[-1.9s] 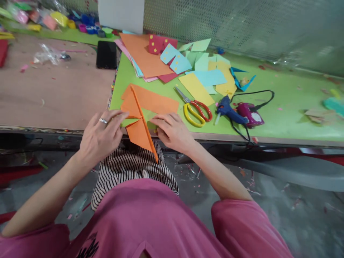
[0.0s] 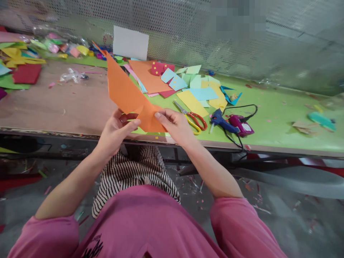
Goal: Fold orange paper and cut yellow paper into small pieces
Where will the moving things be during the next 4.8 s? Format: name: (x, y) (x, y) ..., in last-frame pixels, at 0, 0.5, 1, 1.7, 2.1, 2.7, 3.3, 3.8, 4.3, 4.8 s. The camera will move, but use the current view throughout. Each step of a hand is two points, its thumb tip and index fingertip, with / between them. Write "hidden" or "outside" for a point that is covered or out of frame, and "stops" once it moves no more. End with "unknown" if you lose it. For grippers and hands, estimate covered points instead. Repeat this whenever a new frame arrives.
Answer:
folded orange paper: (134, 102) (138, 103) (148, 132) (149, 133) (149, 132) (149, 132) (150, 130) (149, 129) (149, 128) (146, 126)
left hand: (140, 118)/(133, 108) (145, 121)/(141, 121) (141, 128)/(144, 127) (142, 125)/(143, 124) unknown
right hand: (153, 112)/(155, 120) (151, 119)/(150, 118) (155, 124)/(150, 122) (146, 127)/(147, 126) (144, 125)/(146, 127) (141, 125)/(144, 127) (151, 118)/(147, 119) (161, 122)/(151, 124) (160, 125)/(149, 123) (160, 125)/(148, 122)

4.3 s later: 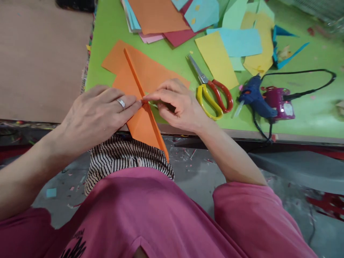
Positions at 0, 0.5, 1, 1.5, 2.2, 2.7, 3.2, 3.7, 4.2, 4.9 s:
folded orange paper: (141, 108) (137, 104) (138, 106) (138, 106) (136, 106) (134, 102) (137, 104) (129, 98) (130, 98) (131, 91)
left hand: (128, 108)/(138, 103) (111, 105)/(129, 95) (112, 107)/(126, 99) (113, 106)/(126, 100) (101, 105)/(120, 93) (121, 128)/(132, 114) (135, 131)/(144, 131) (133, 129)/(141, 122) (131, 134)/(134, 102) (134, 133)/(140, 113)
right hand: (160, 102)/(141, 98) (160, 103)/(140, 96) (153, 103)/(136, 98) (149, 101)/(134, 99) (146, 97)/(135, 102) (169, 104)/(152, 101) (162, 106)/(146, 99) (150, 131)/(138, 112) (148, 127)/(136, 116) (146, 127)/(145, 125)

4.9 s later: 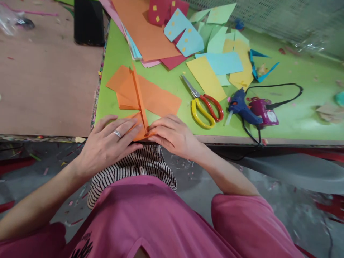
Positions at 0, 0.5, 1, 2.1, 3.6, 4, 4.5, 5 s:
folded orange paper: (135, 108) (138, 107) (140, 107) (138, 108) (142, 115) (150, 104) (156, 104) (152, 110)
left hand: (138, 143)/(144, 126) (132, 134)/(131, 125) (129, 133)/(130, 133) (133, 132)/(134, 128) (133, 142)/(142, 138) (105, 69)/(107, 81) (123, 93)/(121, 98) (126, 96)/(121, 103)
right hand: (149, 138)/(148, 136) (147, 124)/(153, 131) (147, 133)/(149, 131) (150, 129)/(153, 127) (145, 141)/(141, 139) (82, 34)/(135, 65) (121, 66)/(139, 75) (114, 83)/(132, 89)

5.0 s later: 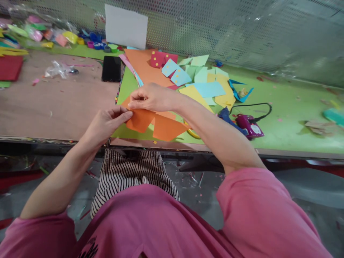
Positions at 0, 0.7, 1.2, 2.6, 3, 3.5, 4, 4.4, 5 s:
folded orange paper: (152, 122) (151, 121) (150, 123) (143, 95) (138, 96) (146, 102) (146, 97) (155, 90) (155, 122)
left hand: (135, 112)/(130, 117) (138, 107)/(136, 110) (136, 111)/(131, 115) (142, 105)/(140, 101) (142, 99)/(140, 101) (149, 119)/(147, 113) unknown
right hand: (127, 105)/(138, 108) (144, 112)/(147, 114) (142, 114)/(145, 116) (150, 97)/(156, 102) (148, 100)/(154, 105) (155, 96)/(160, 98) (181, 77)/(182, 78) (160, 111)/(151, 108) (155, 148)/(149, 141)

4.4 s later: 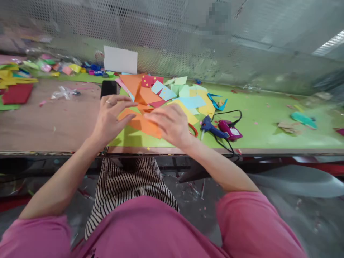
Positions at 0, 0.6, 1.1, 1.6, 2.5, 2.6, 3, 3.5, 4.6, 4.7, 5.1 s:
folded orange paper: (144, 104) (147, 130) (148, 128) (146, 127) (146, 127) (146, 126) (148, 118) (135, 118) (135, 121) stops
left hand: (136, 114)/(138, 109) (140, 150)/(146, 143) (144, 148)/(146, 149) (144, 142)/(142, 144) (146, 147)/(148, 136) (145, 145)/(149, 135) (145, 110)/(146, 109) (145, 108)/(145, 108) (152, 113)/(150, 114) stops
right hand: (149, 120)/(142, 118) (149, 153)/(143, 148) (147, 147)/(148, 148) (153, 140)/(152, 140) (153, 143)/(152, 142) (153, 141)/(151, 141) (156, 111)/(155, 116) (150, 113)/(153, 119) (147, 118)/(149, 122) stops

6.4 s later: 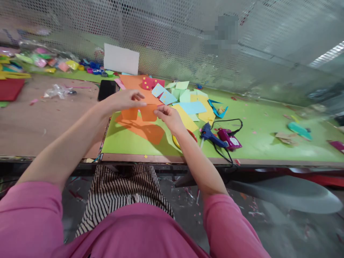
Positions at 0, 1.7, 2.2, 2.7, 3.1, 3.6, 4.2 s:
folded orange paper: (140, 113) (143, 102) stops
yellow paper rectangle: (185, 118) (185, 118) (185, 118) (185, 118) (182, 116) (154, 120) (133, 129)
right hand: (152, 111)/(155, 112) (182, 139)/(181, 132) (181, 143)/(178, 139) (189, 129)/(191, 124) (185, 124)/(189, 123) (154, 126)/(159, 123) (150, 145)/(144, 145)

